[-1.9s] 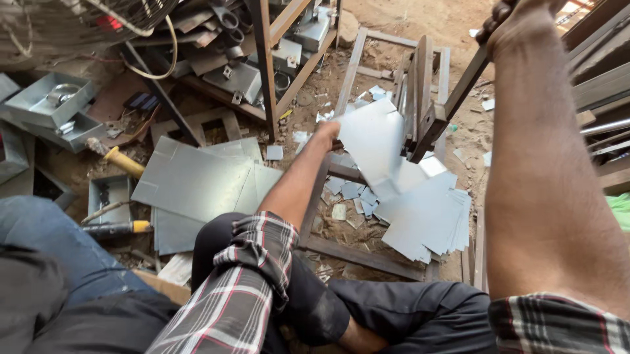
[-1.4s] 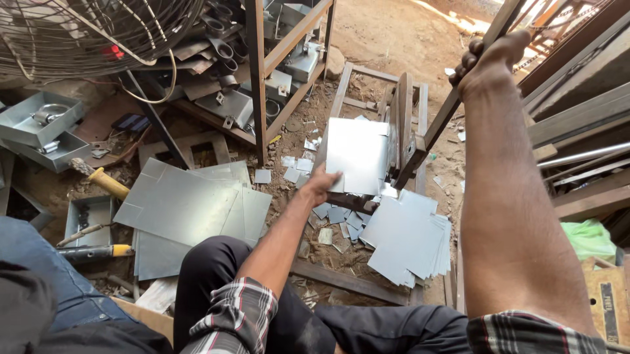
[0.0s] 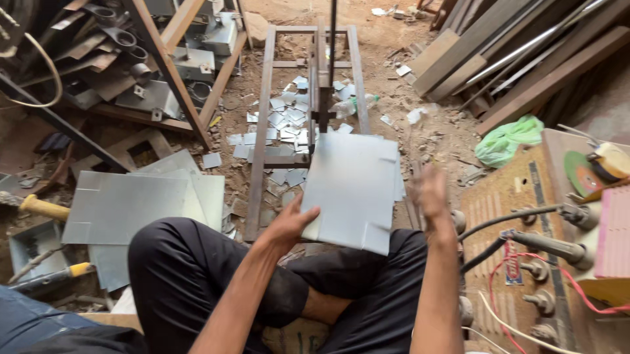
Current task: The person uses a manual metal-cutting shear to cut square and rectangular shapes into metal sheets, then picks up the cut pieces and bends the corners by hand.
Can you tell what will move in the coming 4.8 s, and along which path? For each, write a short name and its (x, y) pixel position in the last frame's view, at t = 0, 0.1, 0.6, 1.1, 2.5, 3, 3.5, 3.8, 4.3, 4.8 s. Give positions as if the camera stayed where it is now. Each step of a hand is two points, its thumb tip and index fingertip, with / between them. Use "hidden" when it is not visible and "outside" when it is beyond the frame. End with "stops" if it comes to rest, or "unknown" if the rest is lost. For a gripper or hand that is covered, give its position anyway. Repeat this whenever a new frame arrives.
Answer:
notched galvanized metal sheet: (351, 193) (367, 174) (373, 169) (363, 165) stops
stack of small square metal offcuts: hidden hidden hidden hidden hidden hidden (282, 188) (286, 186) (293, 186) (306, 193)
left hand: (318, 211)/(316, 194) (337, 192)/(335, 176) (248, 174)/(239, 188) (257, 180)/(250, 192) (263, 177)/(261, 208) (266, 171)/(255, 195) (264, 168)/(256, 192) (262, 167)/(256, 193) (271, 169)/(246, 160) (311, 207)/(301, 186)
right hand: (428, 160)/(434, 161) (411, 174)/(421, 168) (396, 179)/(406, 170) (369, 170)/(367, 165) (280, 150)/(306, 133) (280, 172)/(292, 158) (278, 203)/(284, 165) (283, 194)/(289, 172) (287, 187)/(288, 173) (312, 186)/(312, 181)

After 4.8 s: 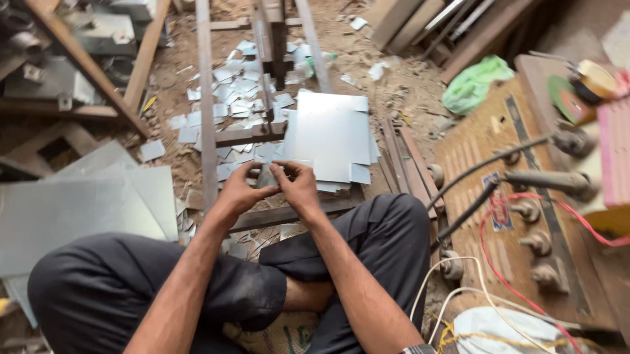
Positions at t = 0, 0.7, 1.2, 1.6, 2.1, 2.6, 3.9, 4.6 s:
stack of small square metal offcuts: (267, 176) (248, 184) (262, 185) (258, 188) (259, 189) (264, 195) (267, 182) (269, 183)
left hand: (275, 190)/(261, 170) (238, 165)/(255, 176) (257, 164)/(273, 168) (254, 165)/(275, 174) (250, 173)/(270, 176) (254, 169)/(280, 183) (260, 167)/(276, 180) (254, 167)/(273, 183)
right hand: (272, 167)/(271, 162) (247, 210)/(252, 186) (258, 209)/(256, 175) (257, 210)/(259, 173) (263, 207)/(261, 171) (263, 222)/(252, 184) (264, 201)/(265, 169) (268, 203)/(267, 171)

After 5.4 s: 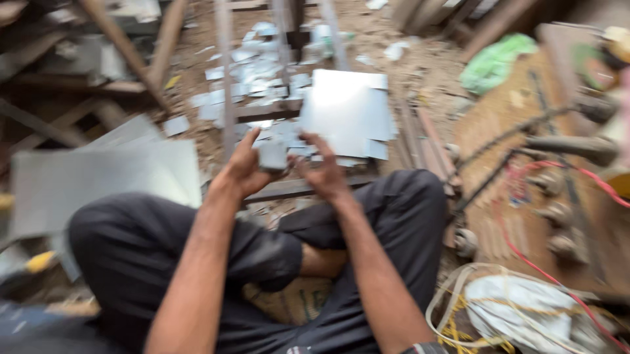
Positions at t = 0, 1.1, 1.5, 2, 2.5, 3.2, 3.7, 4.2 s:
stack of small square metal offcuts: (272, 155) (209, 156) (207, 153) (208, 153) (207, 152) (251, 159) (260, 155) (269, 164)
left hand: (258, 128)/(285, 136) (181, 149)/(206, 144) (181, 148)/(205, 140) (181, 148)/(205, 140) (185, 147)/(205, 139) (239, 140)/(257, 146) (251, 139)/(275, 140) (249, 138)/(278, 147)
right hand: (292, 156)/(299, 133) (235, 141)/(238, 113) (245, 141)/(236, 121) (253, 148)/(250, 137) (265, 141)/(255, 125) (275, 142)/(278, 117) (265, 171)/(262, 144) (269, 187)/(263, 146)

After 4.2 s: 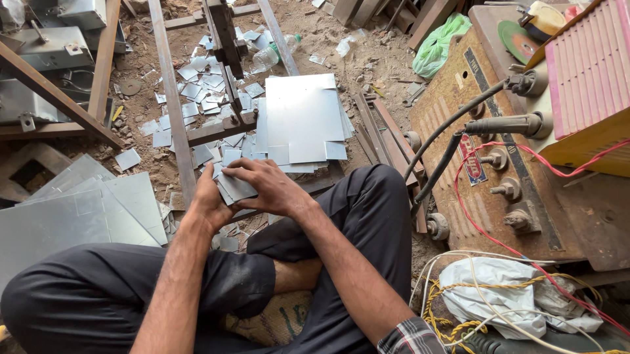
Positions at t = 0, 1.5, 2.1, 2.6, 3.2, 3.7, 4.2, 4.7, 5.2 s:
stack of small square metal offcuts: (234, 186) (245, 171) (241, 166) (213, 166) (185, 181) (185, 177) (187, 178) (209, 180) (233, 179)
left hand: (209, 163)/(242, 166) (225, 163)/(254, 161) (228, 157)/(250, 164) (201, 152)/(212, 151) (159, 171)/(165, 171) (163, 170)/(172, 168) (165, 170)/(172, 168) (189, 169)/(199, 170) (222, 167)/(232, 165)
right hand: (238, 210)/(223, 169) (241, 193)/(232, 157) (244, 183)/(235, 148) (270, 144)/(265, 143) (221, 179)/(221, 152) (208, 172)/(205, 155) (213, 176)/(199, 161) (226, 176)/(239, 177) (233, 169)/(233, 162)

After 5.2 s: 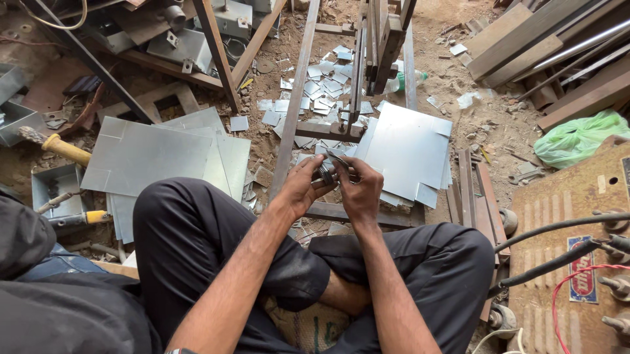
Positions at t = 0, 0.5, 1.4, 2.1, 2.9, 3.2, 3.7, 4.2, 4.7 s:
stack of small square metal offcuts: (327, 171) (329, 175) (335, 184) (329, 185) (303, 161) (302, 165) (264, 169) (265, 163) (273, 164)
left hand: (320, 157)/(327, 159) (322, 158)/(335, 159) (334, 167)/(345, 176) (332, 186)/(338, 184) (289, 137)/(313, 151) (292, 138)/(314, 160) (244, 152)/(261, 155) (244, 151)/(264, 152) (251, 148)/(274, 150)
right hand: (336, 163)/(337, 157) (331, 186)/(332, 166) (334, 202)/(332, 168) (338, 177)/(329, 167) (313, 153)/(305, 144) (308, 159)/(299, 168) (308, 171)/(312, 155) (309, 165)/(309, 158) (308, 154)/(309, 150)

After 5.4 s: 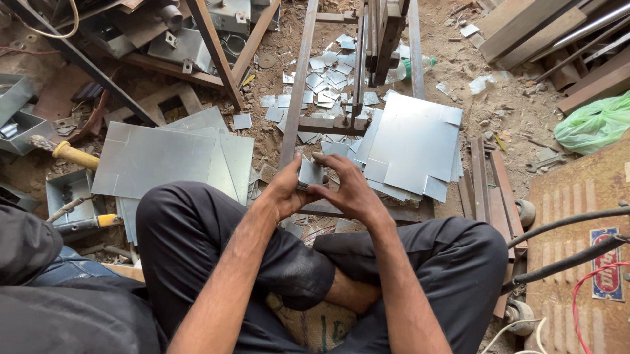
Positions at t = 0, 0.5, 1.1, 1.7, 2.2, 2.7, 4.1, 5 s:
stack of small square metal offcuts: (310, 174) (303, 156) (273, 133) hidden hidden hidden hidden hidden
left hand: (296, 152)/(321, 164) (300, 146)/(312, 142) (288, 135)/(277, 124) (276, 150)/(282, 175) (276, 141)/(274, 165) (277, 140)/(274, 166) (277, 135)/(275, 161) (285, 137)/(280, 160)
right hand: (310, 192)/(315, 157) (322, 160)/(310, 166) (318, 170)/(322, 171) (292, 192)/(299, 185) (298, 187)/(301, 179) (298, 193)/(299, 185) (300, 187)/(299, 184) (308, 230)/(310, 226)

